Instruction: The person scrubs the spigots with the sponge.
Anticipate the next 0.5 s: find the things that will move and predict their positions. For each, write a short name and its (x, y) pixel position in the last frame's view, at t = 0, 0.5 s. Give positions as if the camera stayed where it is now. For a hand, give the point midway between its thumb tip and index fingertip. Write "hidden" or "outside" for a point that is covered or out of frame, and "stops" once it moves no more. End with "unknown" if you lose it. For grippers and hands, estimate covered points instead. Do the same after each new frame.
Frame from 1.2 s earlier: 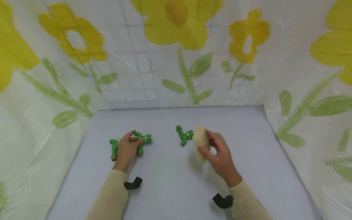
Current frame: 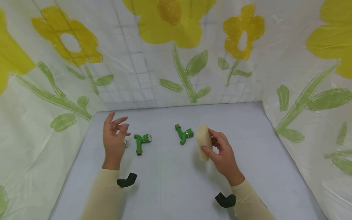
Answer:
beige sponge: (203, 141) (217, 143)
left hand: (118, 117) (178, 119)
right hand: (203, 139) (216, 141)

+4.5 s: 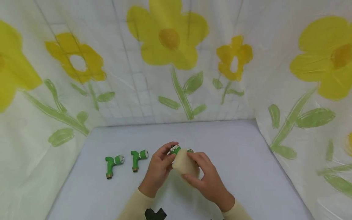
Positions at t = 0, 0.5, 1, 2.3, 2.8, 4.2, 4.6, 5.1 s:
beige sponge: (185, 164) (186, 162) (185, 160) (181, 162) (185, 158) (193, 148) (187, 153) (183, 153)
green spigot with chrome cap: (177, 150) (177, 149) (175, 150) (170, 150) (170, 153) (179, 152) (177, 148) (176, 143)
left hand: (175, 149) (175, 148) (173, 148) (166, 143) (166, 148) (173, 157) (174, 154) (172, 154)
right hand: (185, 161) (186, 160) (185, 159) (182, 159) (186, 154) (191, 147) (187, 152) (184, 153)

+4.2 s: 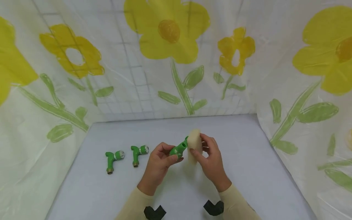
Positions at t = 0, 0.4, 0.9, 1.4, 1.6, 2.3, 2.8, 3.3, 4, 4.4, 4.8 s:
beige sponge: (194, 144) (187, 149) (183, 149) (185, 147) (192, 146) (188, 144) (193, 140) (185, 152) (187, 152) (190, 154) (187, 158)
green spigot with chrome cap: (179, 149) (177, 144) (176, 139) (178, 139) (175, 142) (177, 152) (179, 149) (176, 142) (173, 148) (176, 153) (175, 147)
right hand: (191, 143) (188, 148) (185, 149) (187, 147) (191, 147) (190, 143) (191, 142) (186, 153) (188, 154) (186, 155) (184, 154)

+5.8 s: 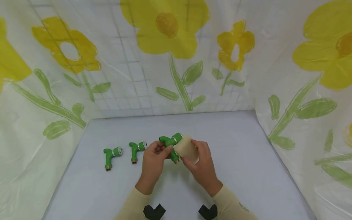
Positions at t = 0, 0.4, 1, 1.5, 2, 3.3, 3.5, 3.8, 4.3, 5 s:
beige sponge: (185, 149) (187, 143) (182, 152) (182, 154) (189, 151) (190, 154) (196, 145) (191, 152) (190, 147) (193, 143)
green spigot with chrome cap: (172, 144) (175, 148) (170, 144) (170, 145) (177, 159) (176, 148) (182, 153) (175, 145) (175, 147) (175, 148)
left hand: (172, 148) (175, 151) (171, 148) (170, 150) (173, 157) (173, 150) (178, 153) (173, 149) stops
right hand: (186, 148) (187, 145) (184, 149) (183, 152) (187, 148) (189, 146) (194, 141) (191, 144) (188, 143) (191, 142)

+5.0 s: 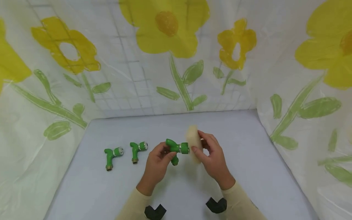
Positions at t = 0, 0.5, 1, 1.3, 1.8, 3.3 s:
beige sponge: (194, 143) (193, 143) (193, 142) (187, 146) (188, 145) (207, 140)
green spigot with chrome cap: (176, 149) (176, 148) (175, 148) (172, 146) (173, 148) (161, 146)
left hand: (173, 150) (174, 150) (172, 149) (171, 146) (171, 148) (156, 141)
right hand: (191, 142) (191, 142) (191, 141) (187, 143) (188, 145) (206, 138)

